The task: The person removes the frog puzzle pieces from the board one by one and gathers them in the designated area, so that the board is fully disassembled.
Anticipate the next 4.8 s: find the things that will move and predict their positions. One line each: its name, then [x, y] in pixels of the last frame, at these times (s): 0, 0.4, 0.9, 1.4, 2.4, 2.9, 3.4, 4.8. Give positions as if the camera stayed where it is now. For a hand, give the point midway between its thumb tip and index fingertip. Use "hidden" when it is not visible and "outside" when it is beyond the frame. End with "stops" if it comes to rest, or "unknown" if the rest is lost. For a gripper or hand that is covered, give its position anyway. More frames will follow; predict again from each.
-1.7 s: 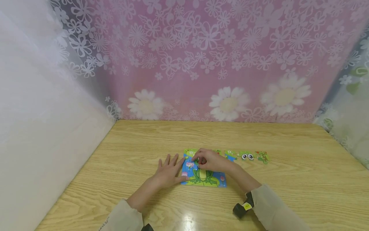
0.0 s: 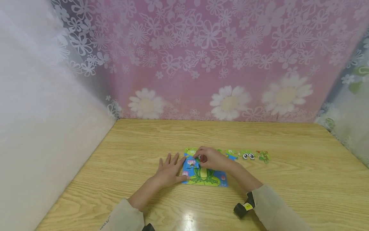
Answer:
blue puzzle piece with lotus flower: [193, 162] [200, 158] [222, 156] [234, 164] [234, 168] [235, 168] [235, 168] hidden
right hand: [200, 161] [208, 158] [229, 155] [241, 162] [242, 167] [241, 167] [241, 166] [208, 165]

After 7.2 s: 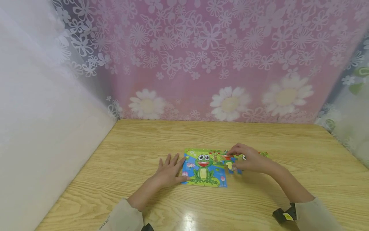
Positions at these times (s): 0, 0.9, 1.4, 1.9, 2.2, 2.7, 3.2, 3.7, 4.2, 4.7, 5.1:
frog mouth puzzle piece: [229, 160] [252, 167] [253, 169] stops
right hand: [233, 160] [257, 167] [257, 169] [257, 169] [257, 169] [257, 169] [257, 169] [244, 164] [221, 163] [221, 167] [220, 167]

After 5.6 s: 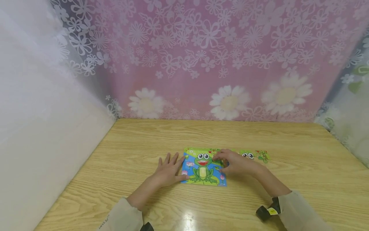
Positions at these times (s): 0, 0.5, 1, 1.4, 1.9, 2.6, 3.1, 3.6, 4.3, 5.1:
blue puzzle piece with green bank and leaf: [217, 165] [218, 163] [233, 159] [248, 160] [265, 162] [269, 168] stops
right hand: [219, 165] [221, 162] [237, 159] [251, 160] [269, 162] [274, 168] [273, 168] [273, 168] [266, 165] [211, 166]

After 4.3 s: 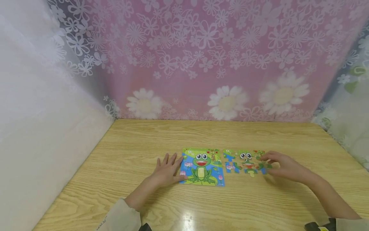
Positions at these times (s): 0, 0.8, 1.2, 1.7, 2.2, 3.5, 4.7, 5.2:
corner puzzle piece with pink lotus bud: [187, 176] [187, 176] [187, 176] [187, 176] [186, 176] [187, 173] [234, 177] [236, 182]
right hand: [263, 165] [209, 166] [197, 170] [194, 175] [194, 174] [195, 170] [239, 173] [240, 178]

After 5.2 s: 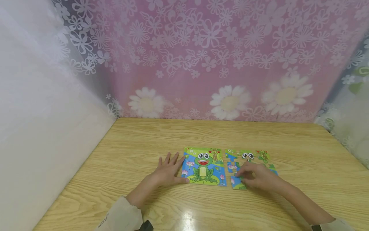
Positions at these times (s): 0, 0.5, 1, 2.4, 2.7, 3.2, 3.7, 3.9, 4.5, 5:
frog belly and legs puzzle piece: [203, 177] [203, 177] [203, 177] [203, 177] [203, 177] [203, 175] [206, 173] [212, 172] [241, 173] [255, 179]
right hand: [242, 178] [242, 179] [241, 178] [210, 175] [209, 175] [210, 173] [213, 171] [219, 170] [247, 171] [261, 176]

